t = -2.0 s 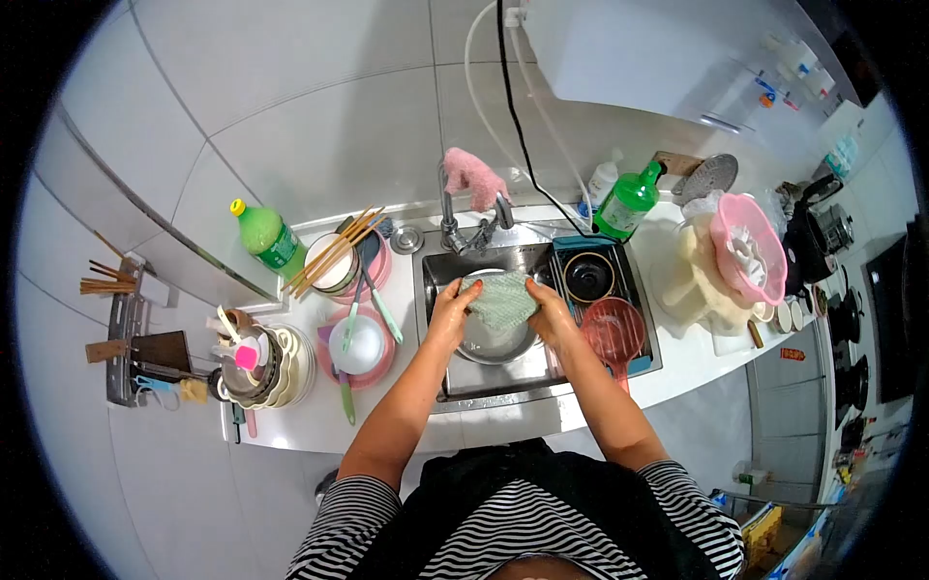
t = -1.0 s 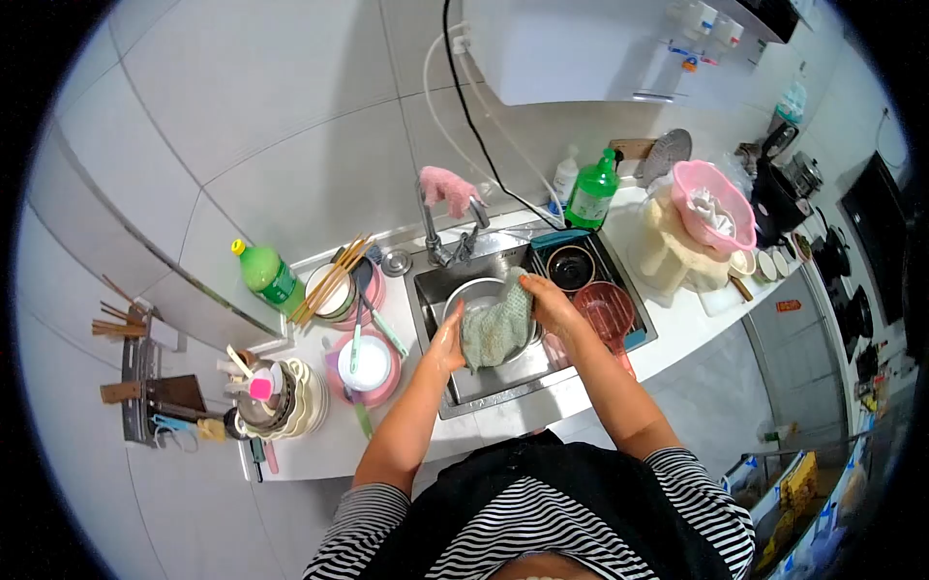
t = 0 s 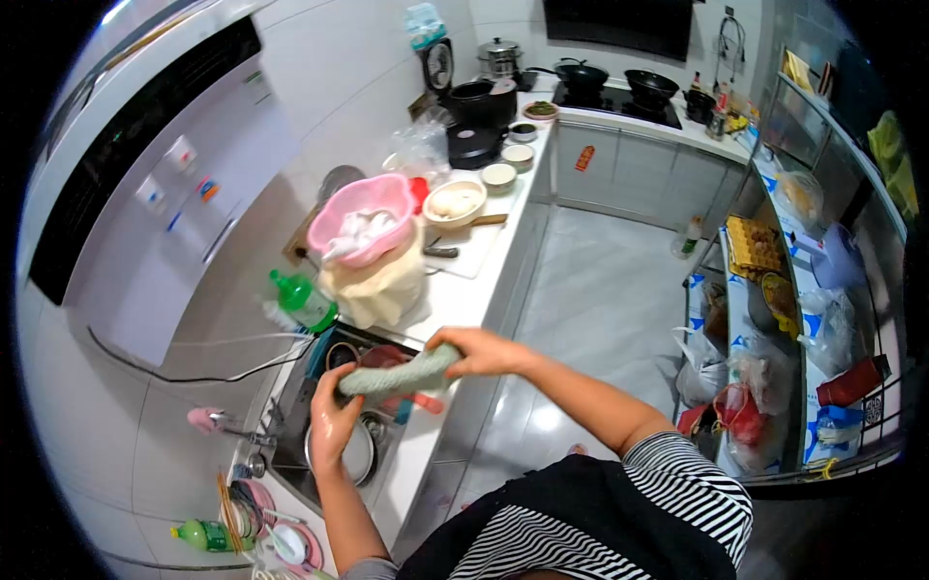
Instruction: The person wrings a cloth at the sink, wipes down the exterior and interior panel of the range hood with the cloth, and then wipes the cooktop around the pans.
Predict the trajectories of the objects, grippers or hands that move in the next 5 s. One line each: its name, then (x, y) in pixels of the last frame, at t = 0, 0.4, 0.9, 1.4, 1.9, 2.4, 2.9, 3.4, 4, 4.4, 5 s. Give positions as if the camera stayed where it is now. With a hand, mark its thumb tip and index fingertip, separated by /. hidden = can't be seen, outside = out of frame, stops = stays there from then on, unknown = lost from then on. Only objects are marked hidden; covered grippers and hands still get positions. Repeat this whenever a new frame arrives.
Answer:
light green cleaning cloth: (398, 377) (601, 221) (632, 140) (626, 85) (628, 53) (627, 21) (677, 38) (678, 33) (643, 4) outside (543, 6)
left hand: (360, 397)/(351, 368) (552, 208)/(555, 214) (613, 130)/(616, 136) (618, 81)/(618, 82) (618, 42)/(616, 41) (606, 24)/(605, 22) (612, 20)/(613, 21) (612, 13)/(613, 15) (597, 13)/(597, 14) (581, 17)/(582, 20) (556, 20)/(558, 22)
right hand: (451, 376)/(431, 347) (631, 196)/(627, 202) (650, 125)/(646, 128) (643, 77)/(635, 79) (634, 52)/(625, 49) (622, 20)/(619, 15) (681, 37)/(684, 38) (682, 29)/(690, 33) (640, 2)/outside outside (544, 9)/(540, 2)

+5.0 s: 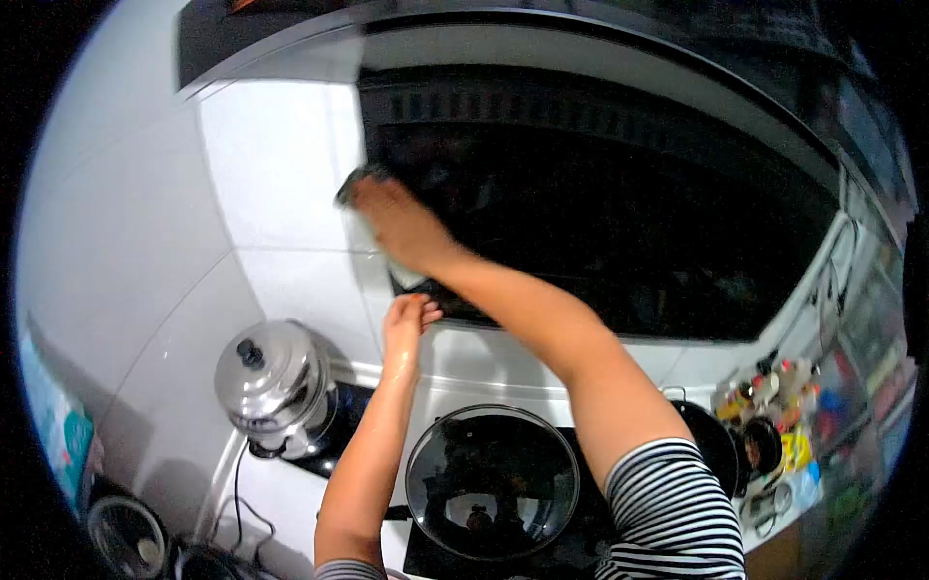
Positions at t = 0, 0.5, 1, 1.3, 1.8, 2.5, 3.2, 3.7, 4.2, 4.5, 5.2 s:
light green cleaning cloth: (374, 215) (495, 252) (717, 278) (766, 295) (718, 223) (437, 291) (613, 380) (716, 414) (622, 356) (689, 382) (663, 355)
left hand: (417, 295)/(426, 297) (459, 305)/(469, 310) (574, 300)/(580, 306) (614, 293)/(618, 302) (605, 301)/(615, 313) (488, 354)/(495, 360) (589, 384)/(610, 360) (680, 429)/(703, 422) (611, 361)/(619, 332) (684, 373)/(704, 339) (715, 426)/(717, 412)
right hand: (379, 232)/(361, 196) (509, 275)/(490, 247) (704, 279)/(721, 268) (771, 286)/(786, 286) (705, 220)/(733, 202) (446, 280)/(429, 271) (617, 317)/(593, 283) (656, 387)/(659, 375) (700, 367)/(673, 358) (684, 353)/(680, 341) (674, 353)/(663, 339)

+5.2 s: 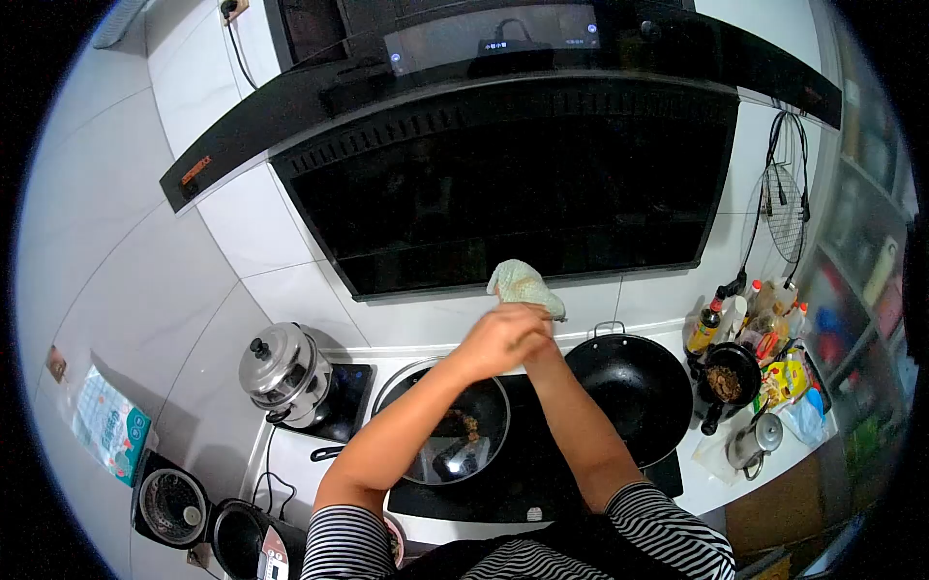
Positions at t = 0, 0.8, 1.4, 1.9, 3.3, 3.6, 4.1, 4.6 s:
light green cleaning cloth: (523, 287) (672, 243) (688, 208) (716, 168) (298, 204) (319, 246) (472, 218) (693, 197)
left hand: (543, 340)/(542, 327) (416, 238)/(426, 249) (440, 237)/(452, 245) (442, 230)/(463, 247) (339, 286)/(353, 290) (335, 295)/(350, 299) (368, 276)/(385, 280) (401, 246)/(412, 248)
right hand: (534, 284)/(519, 274) (685, 234)/(684, 228) (679, 205)/(699, 204) (695, 168)/(719, 163) (303, 230)/(297, 213) (331, 261)/(321, 251) (458, 242)/(467, 224) (675, 194)/(700, 187)

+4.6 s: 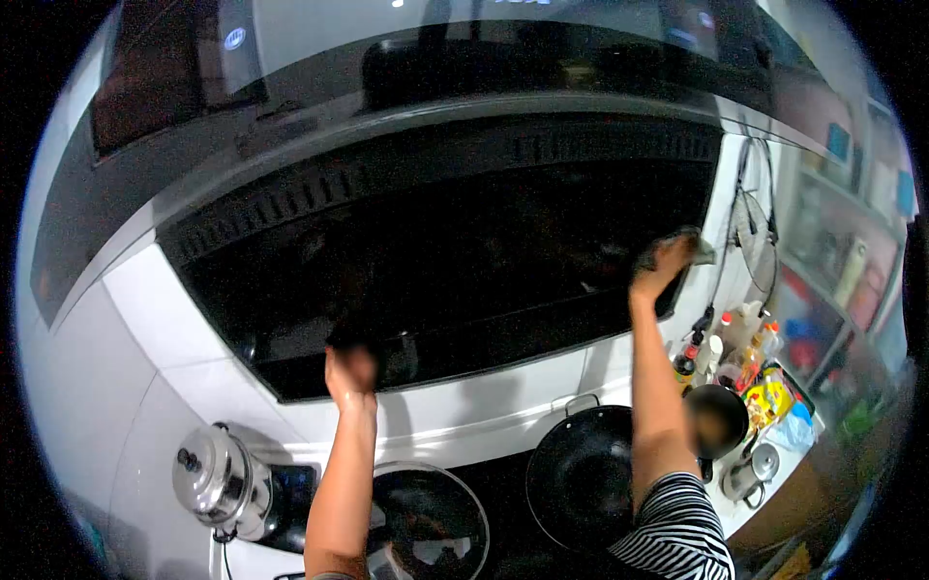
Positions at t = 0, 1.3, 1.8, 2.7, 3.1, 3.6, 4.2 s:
light green cleaning cloth: (675, 249) (241, 352) (495, 315) (667, 314) (621, 351) (599, 314) (680, 248)
black glass range hood flap: (457, 249) (457, 249) (457, 249) (457, 249) (460, 268) (460, 207) (460, 201)
left hand: (326, 346)/(341, 344) (267, 405)/(277, 400) (318, 355)/(327, 350) (356, 344)/(365, 341) (334, 384)/(346, 396) (228, 275)/(241, 295) (212, 261)/(232, 280)
right hand: (654, 248)/(682, 237) (261, 372)/(241, 361) (503, 342)/(493, 327) (667, 306)/(666, 291) (638, 341)/(630, 317) (640, 303)/(621, 293) (708, 248)/(695, 227)

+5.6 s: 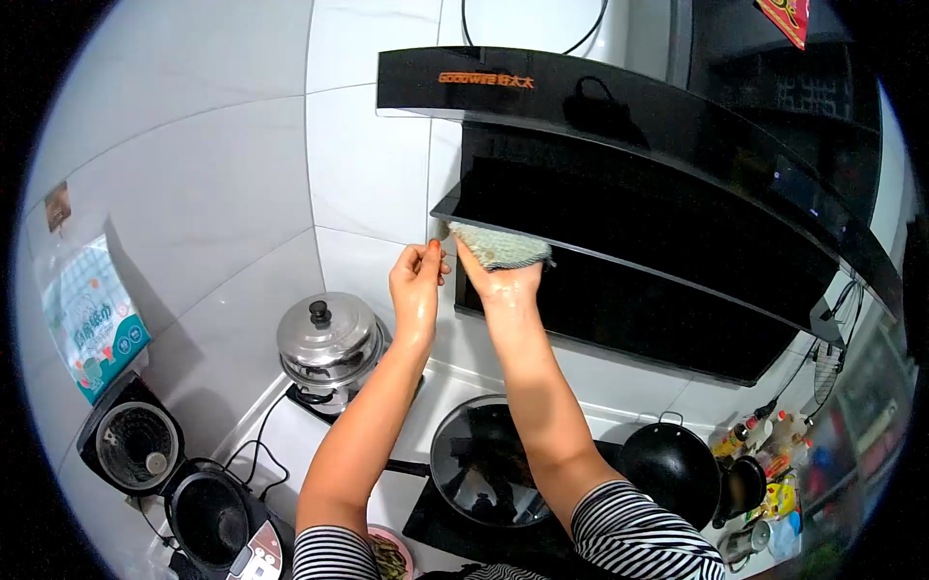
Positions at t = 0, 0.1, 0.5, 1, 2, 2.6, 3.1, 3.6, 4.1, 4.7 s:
light green cleaning cloth: (501, 246) (476, 236) (456, 202) hidden hidden (556, 269) (790, 343) (836, 354) hidden hidden
black glass range hood flap: (646, 229) (640, 230) (654, 223) (645, 233) (636, 237) (665, 253) (717, 270) (734, 278) (743, 275) (685, 265)
left hand: (434, 240)/(444, 258) (420, 238)/(434, 255) (439, 213)/(459, 234) (459, 215)/(466, 238) (458, 227)/(466, 250) (499, 247)/(504, 272) (669, 291)/(667, 307) (683, 291)/(673, 307) (688, 286)/(676, 306) (666, 287)/(663, 311)
right hand: (533, 224)/(505, 206) (510, 212)/(484, 197) (522, 181)/(500, 159) (577, 195)/(559, 178) (538, 182)/(521, 173) (596, 240)/(570, 218) (809, 331)/(805, 311) (845, 351)/(843, 332) (825, 307)/(817, 294) (775, 273)/(764, 261)

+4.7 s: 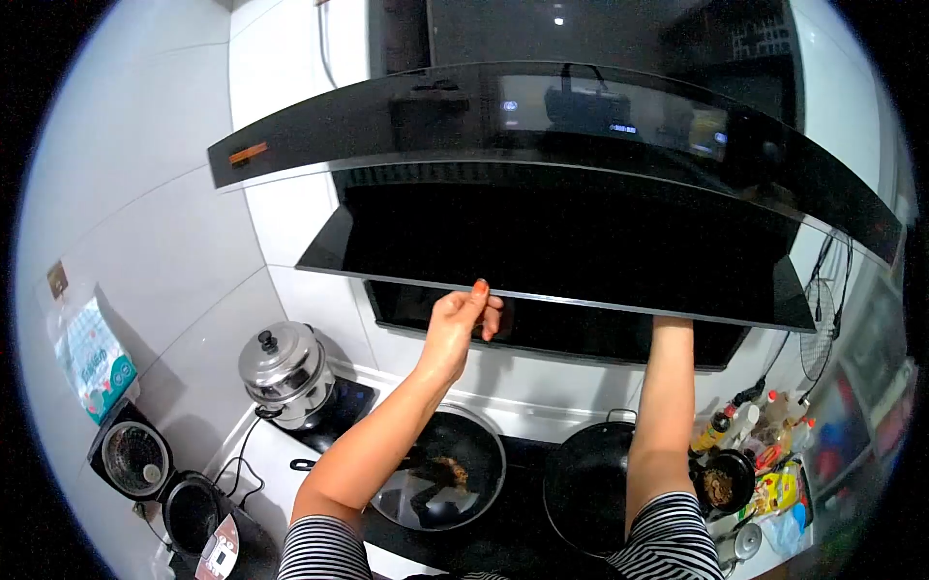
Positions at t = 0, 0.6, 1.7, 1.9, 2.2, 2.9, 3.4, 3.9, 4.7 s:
light green cleaning cloth: hidden hidden (696, 335) (777, 346) (805, 340) hidden hidden hidden hidden
black glass range hood flap: (563, 249) (474, 238) (597, 252) (625, 257) (638, 260) (607, 255) (520, 247) (471, 240) (573, 245)
left hand: (484, 283)/(497, 309) (314, 270)/(328, 286) (454, 295)/(488, 311) (500, 290)/(519, 309) (514, 285)/(513, 319) (507, 286)/(513, 332) (418, 292)/(435, 312) (319, 278)/(332, 293) (404, 290)/(415, 300)
right hand: (694, 236)/(678, 224) (446, 214)/(434, 207) (717, 320)/(708, 298) (796, 338)/(791, 314) (816, 329)/(813, 303) (763, 261)/(755, 249) (627, 242)/(616, 231) (430, 233)/(419, 226) (671, 269)/(647, 241)

